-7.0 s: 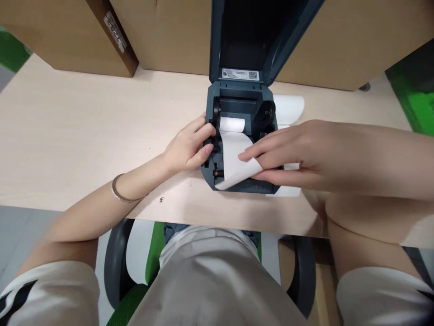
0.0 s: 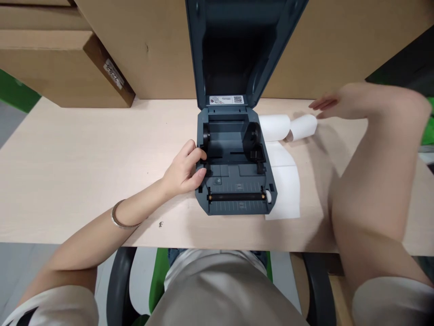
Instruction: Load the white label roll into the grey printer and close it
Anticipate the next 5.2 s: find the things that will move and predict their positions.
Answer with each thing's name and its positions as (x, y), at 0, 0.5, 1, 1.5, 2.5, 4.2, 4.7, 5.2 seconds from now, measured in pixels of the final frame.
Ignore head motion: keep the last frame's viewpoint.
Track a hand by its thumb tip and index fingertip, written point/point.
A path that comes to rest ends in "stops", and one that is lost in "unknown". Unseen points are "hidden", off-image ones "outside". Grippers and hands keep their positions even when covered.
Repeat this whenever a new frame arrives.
large white label roll: (275, 127) (271, 128) (328, 138) (234, 141) (230, 140) stops
left hand: (206, 170)/(206, 163) (207, 172)/(206, 163) (207, 172)/(206, 164) (208, 172)/(207, 163) (207, 171)/(206, 163) (220, 226)/(231, 194) (227, 219)/(228, 216) (225, 218)/(220, 224)
right hand: (316, 101)/(326, 122) (271, 141)/(269, 126) (315, 168)/(292, 125) (239, 155)/(234, 137) (202, 220)/(216, 169) unknown

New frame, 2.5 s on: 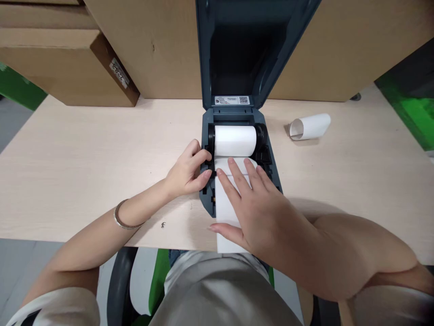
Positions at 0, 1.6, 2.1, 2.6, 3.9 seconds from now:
grey printer's hinged lid: (248, 49) (248, 49) (249, 46) hidden (252, 154)
left hand: (212, 173)/(211, 163) (225, 229)/(235, 196) (232, 222)/(232, 219) (229, 220)/(223, 226) unknown

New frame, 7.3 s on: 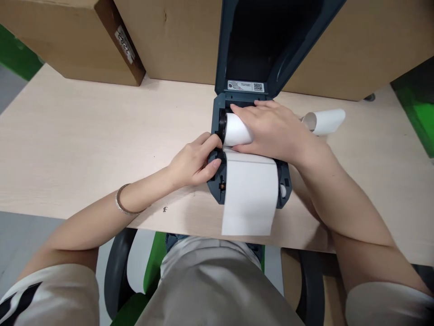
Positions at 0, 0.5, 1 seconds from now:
large white label roll: (241, 129) (298, 71) (323, 91)
right hand: (236, 142)/(231, 111) (269, 119)/(300, 35) (301, 119)/(326, 71)

